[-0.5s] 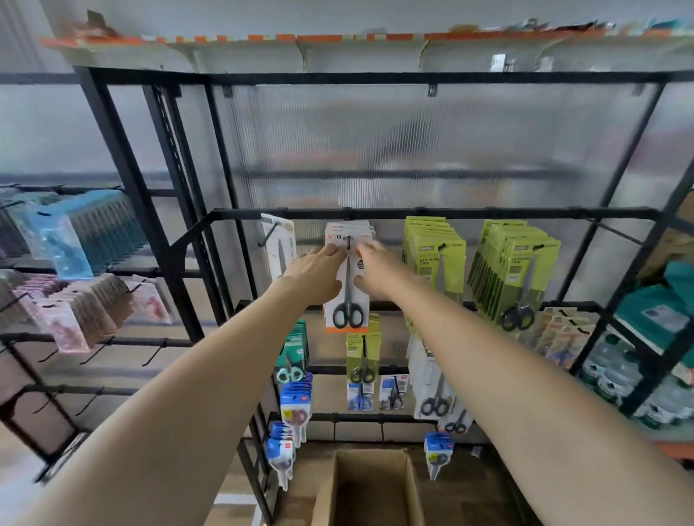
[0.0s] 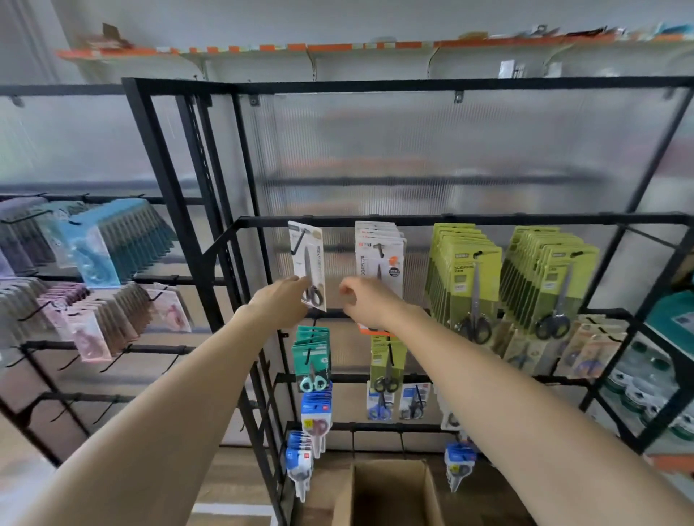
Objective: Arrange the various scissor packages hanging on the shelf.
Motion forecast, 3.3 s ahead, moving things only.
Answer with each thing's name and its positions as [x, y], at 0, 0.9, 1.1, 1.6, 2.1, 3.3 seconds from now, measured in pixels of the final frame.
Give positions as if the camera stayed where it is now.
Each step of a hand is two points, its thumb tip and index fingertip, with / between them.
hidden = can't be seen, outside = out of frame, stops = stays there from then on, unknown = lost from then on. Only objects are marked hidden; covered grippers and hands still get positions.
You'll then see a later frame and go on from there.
lime green scissor packs: [466, 282] [466, 282] [466, 282] [470, 286] [476, 277] [476, 262]
left hand: [304, 304]/[310, 284] [322, 214]/[325, 199] [380, 216]/[377, 205] [458, 260]/[459, 264] [487, 232]/[488, 227] [510, 313]/[498, 303]
right hand: [346, 305]/[340, 291] [352, 224]/[341, 203] [411, 224]/[408, 211] [506, 266]/[488, 251] [528, 243]/[508, 239] [532, 324]/[517, 305]

